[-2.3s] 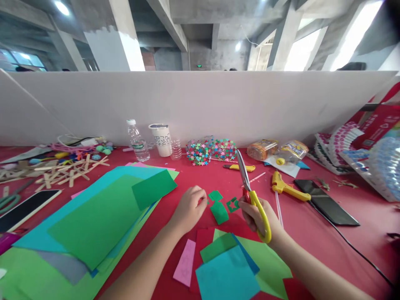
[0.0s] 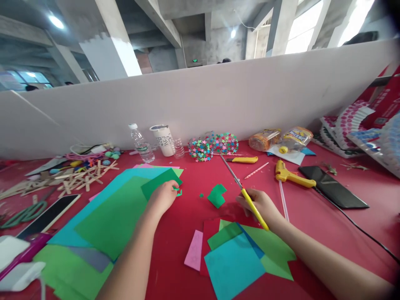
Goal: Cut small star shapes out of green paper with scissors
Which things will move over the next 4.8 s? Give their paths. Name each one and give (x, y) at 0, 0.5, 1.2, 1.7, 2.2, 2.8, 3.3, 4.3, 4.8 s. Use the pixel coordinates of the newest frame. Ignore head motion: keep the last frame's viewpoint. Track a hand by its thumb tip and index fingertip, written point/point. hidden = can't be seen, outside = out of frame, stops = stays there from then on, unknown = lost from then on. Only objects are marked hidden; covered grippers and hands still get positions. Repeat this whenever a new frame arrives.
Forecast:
yellow-handled scissors: (244, 193) (246, 191) (246, 187) (245, 189) (243, 195) (245, 196) (248, 195) (247, 191) (241, 207)
small green paper piece: (220, 189) (220, 189) (220, 189) (220, 189) (220, 189) (220, 189) (222, 188) (218, 185) (208, 179)
green paper square: (216, 199) (216, 199) (218, 198) (219, 198) (227, 206) stops
left hand: (175, 192)/(179, 191) (219, 244)/(231, 213) (216, 196)/(216, 197) (215, 191)/(214, 195) (224, 195)/(225, 199) (228, 194)/(229, 198) (229, 198)/(229, 192) (216, 185)/(218, 194) (205, 180)/(208, 189)
right hand: (237, 198)/(244, 205) (239, 196)/(246, 202) (241, 192)/(248, 199) (240, 194)/(246, 201) (237, 205)/(241, 207) (239, 202)/(242, 203) (236, 200)/(241, 203) (236, 197)/(243, 202) (232, 215)/(248, 219)

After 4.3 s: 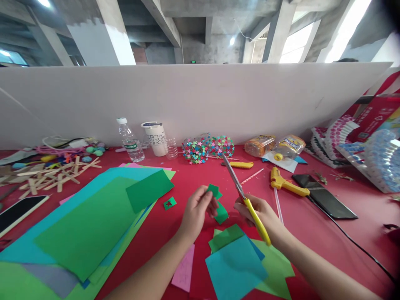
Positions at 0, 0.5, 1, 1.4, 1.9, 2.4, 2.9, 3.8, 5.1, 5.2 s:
yellow-handled scissors: (246, 200) (238, 217) (240, 217) (240, 217) (239, 217) (239, 216) (239, 216) (242, 216) (239, 218) (239, 218)
small green paper piece: (213, 191) (202, 184) (207, 184) stops
left hand: (213, 192)/(214, 201) (201, 187)/(204, 196) (203, 188)/(206, 199) (203, 188)/(207, 198) (203, 188)/(205, 198) (202, 187)/(205, 197) (203, 187)/(205, 197) (205, 188)/(205, 195) (207, 189)/(206, 200) (207, 188)/(207, 200)
right hand: (234, 206)/(241, 212) (229, 226)/(245, 230) (227, 224)/(240, 237) (227, 224)/(242, 237) (225, 222)/(242, 237) (226, 221)/(242, 237) (225, 222)/(243, 236) (231, 221)/(243, 237) (227, 219)/(238, 244) (227, 220)/(238, 244)

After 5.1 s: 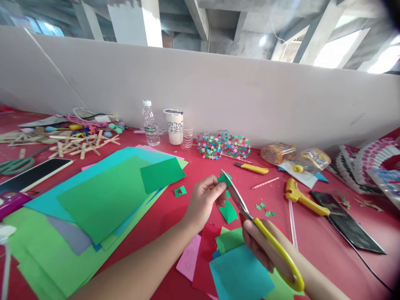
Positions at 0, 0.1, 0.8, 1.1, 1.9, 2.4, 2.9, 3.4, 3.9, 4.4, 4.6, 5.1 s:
left hand: (226, 183)/(223, 194) (226, 183)/(223, 194) (223, 181)/(221, 190) (224, 181)/(225, 187) (218, 178)/(217, 185) stops

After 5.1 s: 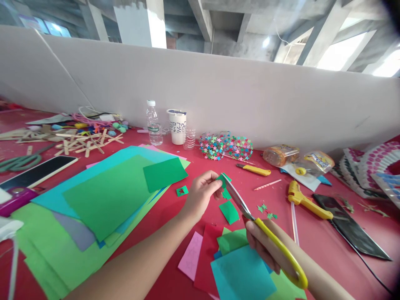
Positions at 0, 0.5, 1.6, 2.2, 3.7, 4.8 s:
small green paper piece: (224, 180) (224, 180) (219, 173) stops
left hand: (223, 181)/(221, 186) (223, 182)/(221, 186) (219, 176)/(218, 178) (219, 176)/(218, 181) stops

